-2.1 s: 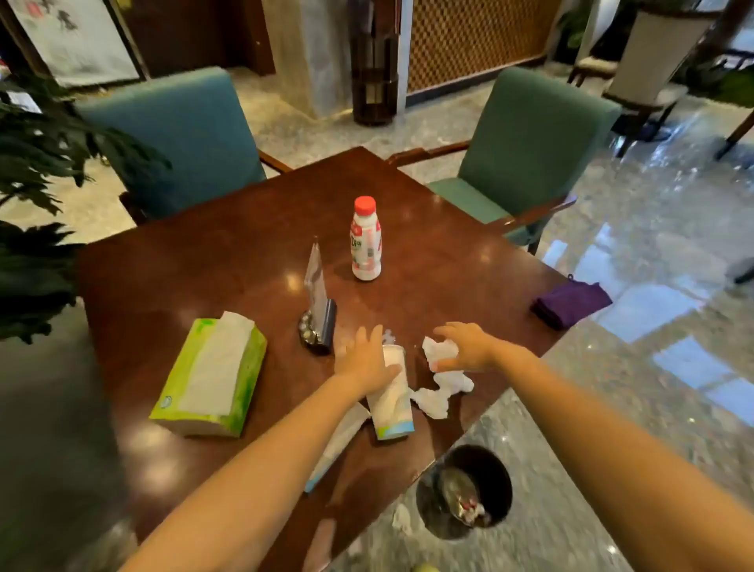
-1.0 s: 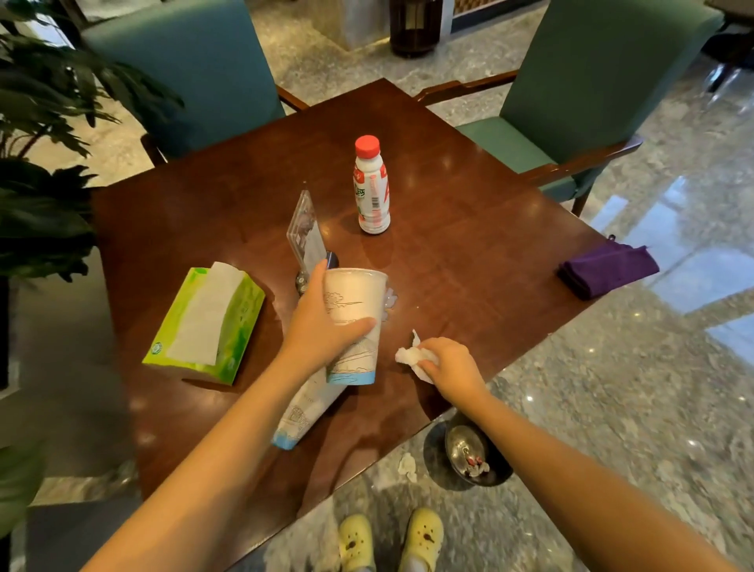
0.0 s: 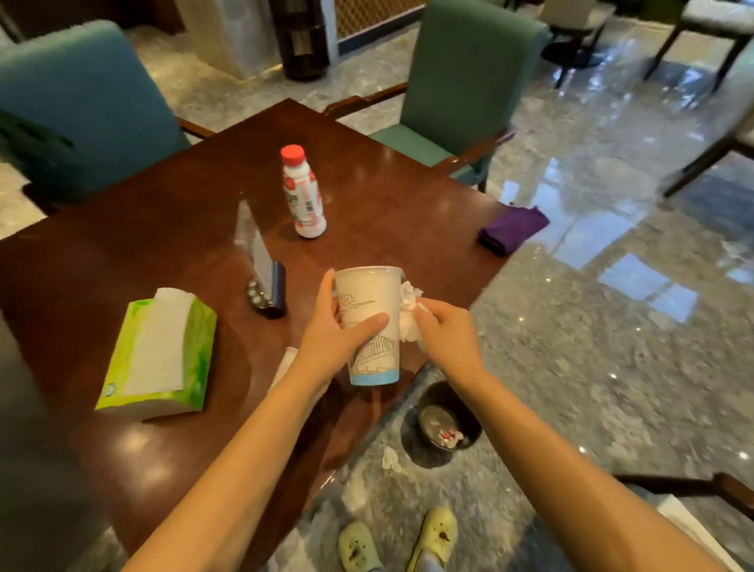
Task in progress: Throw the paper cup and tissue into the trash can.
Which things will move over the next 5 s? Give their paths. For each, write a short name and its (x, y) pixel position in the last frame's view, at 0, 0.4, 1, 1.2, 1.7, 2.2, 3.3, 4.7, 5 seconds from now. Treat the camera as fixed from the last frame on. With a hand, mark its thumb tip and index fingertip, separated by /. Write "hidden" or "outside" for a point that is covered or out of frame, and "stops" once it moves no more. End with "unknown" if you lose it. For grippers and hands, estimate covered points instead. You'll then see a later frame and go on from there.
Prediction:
white paper cup with blue base: (371, 324) (472, 326) (516, 344) (506, 374) (462, 411) (432, 419) stops
white paper cup with blue base: (284, 370) (284, 370) (284, 370) (284, 370) (284, 370) (284, 370) (284, 370) (317, 343) (411, 294)
crumpled white tissues: (409, 311) (528, 307) (559, 323) (540, 352) (490, 395) (478, 401) (445, 414) stops
left hand: (386, 319)/(334, 267) (472, 291)/(443, 270) (500, 306)/(486, 275) (476, 318)/(468, 286) (466, 311)/(462, 286) (468, 310)/(463, 284) (458, 325)/(451, 305) (327, 377)/(304, 327) (410, 332)/(398, 281)
right hand: (417, 310)/(420, 334) (475, 333)/(482, 310) (519, 343)/(525, 336) (505, 370)/(514, 365) (459, 403)/(475, 403) (455, 403)/(471, 404) (494, 354)/(496, 322) (325, 330)/(306, 280) (425, 285)/(405, 237)

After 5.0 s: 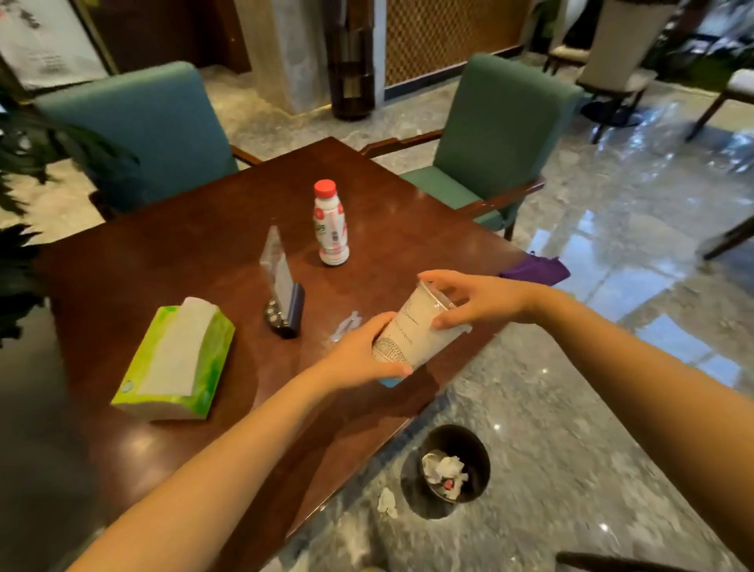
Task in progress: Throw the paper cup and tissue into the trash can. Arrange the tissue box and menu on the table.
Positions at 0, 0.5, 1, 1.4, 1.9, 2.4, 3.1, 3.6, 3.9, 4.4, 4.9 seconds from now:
white paper cup with blue base: (418, 331) (518, 354) (500, 423) (470, 448) (461, 459) (461, 474) (461, 474) hidden hidden hidden hidden
left hand: (413, 369)/(407, 317) (468, 353)/(461, 316) (466, 357)/(462, 329) (467, 357)/(464, 330) (467, 356)/(466, 328) (468, 357)/(464, 329) (406, 310)/(392, 266) (218, 353)/(186, 309) (210, 346)/(173, 312) (212, 366)/(141, 336) (197, 369)/(150, 344)
right hand: (431, 324)/(418, 276) (521, 355)/(526, 304) (489, 427)/(512, 388) (460, 453)/(485, 420) (455, 460)/(474, 433) (474, 450)/(486, 420) (457, 326)/(464, 267) (305, 328)/(303, 269) (289, 306)/(291, 257) (277, 282)/(276, 250) (270, 274)/(282, 270)

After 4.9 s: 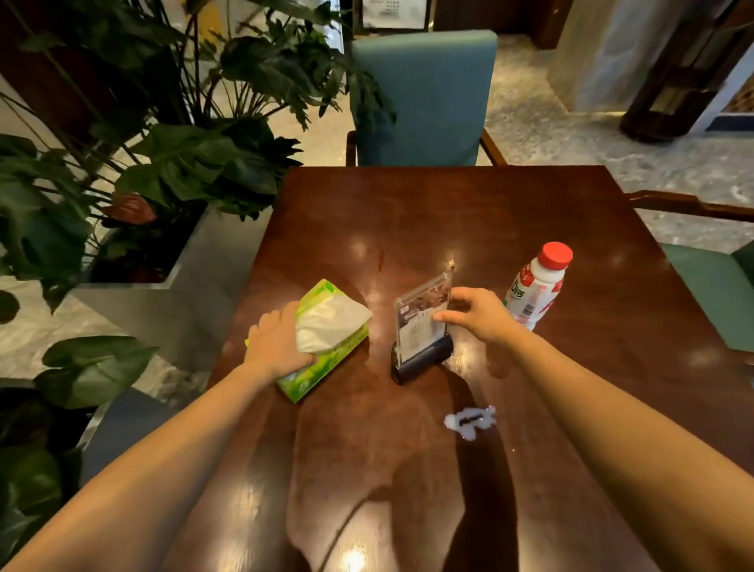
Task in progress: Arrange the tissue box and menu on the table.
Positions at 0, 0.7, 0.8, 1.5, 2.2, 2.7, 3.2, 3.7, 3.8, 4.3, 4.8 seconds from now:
green tissue box: (315, 339) (306, 280) (297, 258) (304, 219) stops
clear menu stand with black base: (423, 327) (400, 247) (396, 225) (377, 196) stops
white bottle with red cap: (536, 288) (536, 288) (536, 288) (536, 288) (536, 288) (536, 288) (536, 292) (534, 284) (529, 271) (452, 203) (430, 197)
left hand: (317, 358)/(301, 309) (295, 291)/(293, 253) (288, 268)/(289, 231) (296, 226)/(307, 191) (335, 217)/(327, 179) (427, 239)/(420, 199) (560, 296)/(555, 257) (563, 280)/(554, 247) (557, 268)/(550, 235) (435, 181)/(425, 138) (384, 173)/(375, 138)
right hand: (432, 317)/(448, 318) (416, 238)/(426, 242) (409, 217)/(414, 223) (385, 185)/(389, 188) (394, 189)/(418, 183) (490, 210)/(511, 188) (580, 317)/(605, 276) (526, 302)/(540, 273) (522, 289)/(536, 260) (444, 215)/(457, 195) (419, 207)/(437, 190)

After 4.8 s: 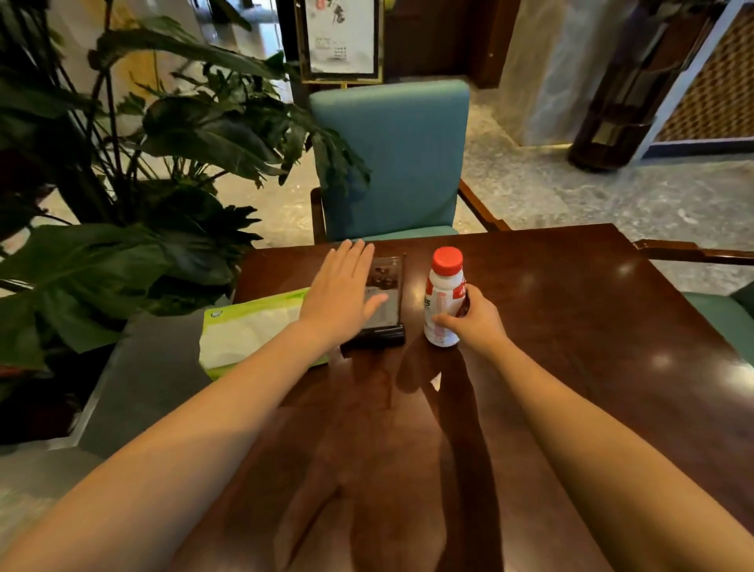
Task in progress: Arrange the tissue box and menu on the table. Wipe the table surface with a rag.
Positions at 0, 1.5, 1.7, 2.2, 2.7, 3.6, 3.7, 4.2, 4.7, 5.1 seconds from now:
purple rag: outside outside outside outside outside outside outside (533, 416) (530, 457) (621, 460)
left hand: (388, 286)/(370, 237) outside outside outside outside outside (680, 526)/(683, 502) (497, 440)/(508, 423) (425, 503)/(396, 451) (426, 504)/(395, 448)
right hand: (435, 318)/(452, 289) outside outside outside outside outside outside (585, 430)/(569, 415) (486, 469)/(484, 425) (569, 454)/(577, 415)

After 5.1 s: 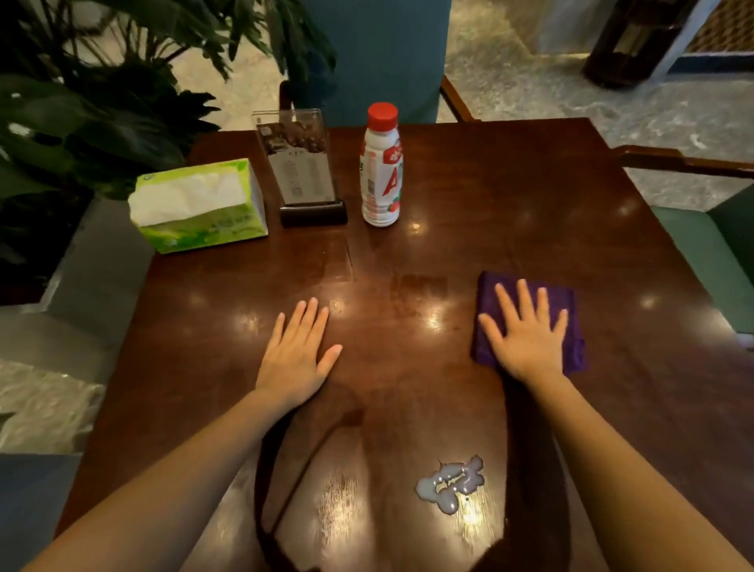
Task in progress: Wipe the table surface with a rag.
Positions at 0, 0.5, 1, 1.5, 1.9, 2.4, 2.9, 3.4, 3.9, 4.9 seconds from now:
purple rag: (528, 323) (442, 307) (361, 280) (283, 289) (268, 363) (408, 335) (239, 338) (181, 438) (370, 397) (495, 523)
left hand: (340, 345)/(323, 306) (315, 352)/(301, 308) (256, 360)/(239, 320) (203, 392)/(188, 353) (212, 443)/(189, 405) (210, 446)/(189, 405) (158, 494)/(147, 437) (155, 566)/(149, 502) (290, 543)/(275, 482) (305, 550)/(287, 478)
right hand: (481, 317)/(499, 288) (398, 301)/(418, 268) (318, 279)/(336, 247) (241, 303)/(247, 266) (236, 399)/(226, 354) (371, 326)/(391, 293) (198, 337)/(218, 298) (138, 467)/(160, 400) (340, 390)/(340, 351) (470, 483)/(467, 438)

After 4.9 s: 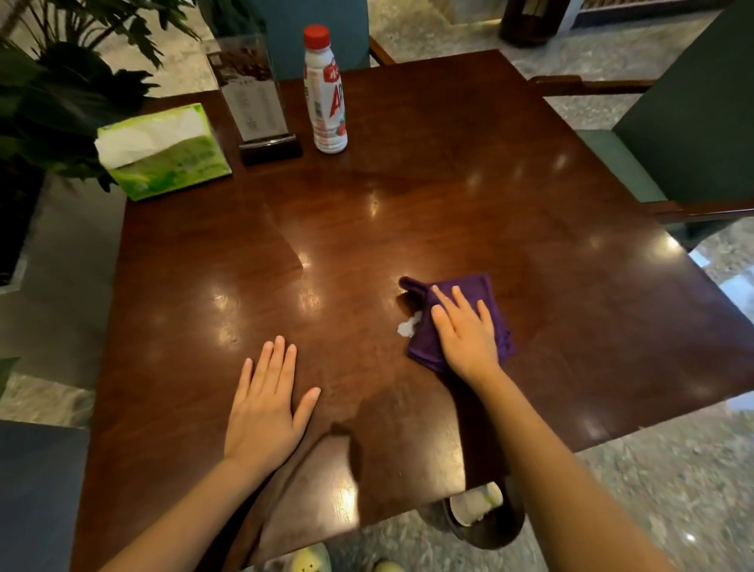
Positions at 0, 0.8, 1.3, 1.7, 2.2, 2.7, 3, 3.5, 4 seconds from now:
purple rag: (457, 322) (423, 332) (454, 364) (457, 316) (423, 409) (360, 354) (390, 437) (360, 368) (263, 484)
left hand: (315, 387)/(289, 347) (315, 384)/(288, 341) (317, 386)/(288, 343) (315, 386)/(288, 344) (230, 462)/(196, 422) (233, 461)/(198, 423) (173, 501)/(144, 454) (168, 506)/(141, 459) (125, 551)/(98, 502)
right hand: (436, 307)/(430, 287) (374, 336)/(387, 294) (417, 364)/(413, 324) (419, 309)/(428, 276) (388, 429)/(373, 384) (317, 363)/(327, 325) (349, 455)/(343, 405) (318, 366)/(335, 329) (211, 505)/(220, 449)

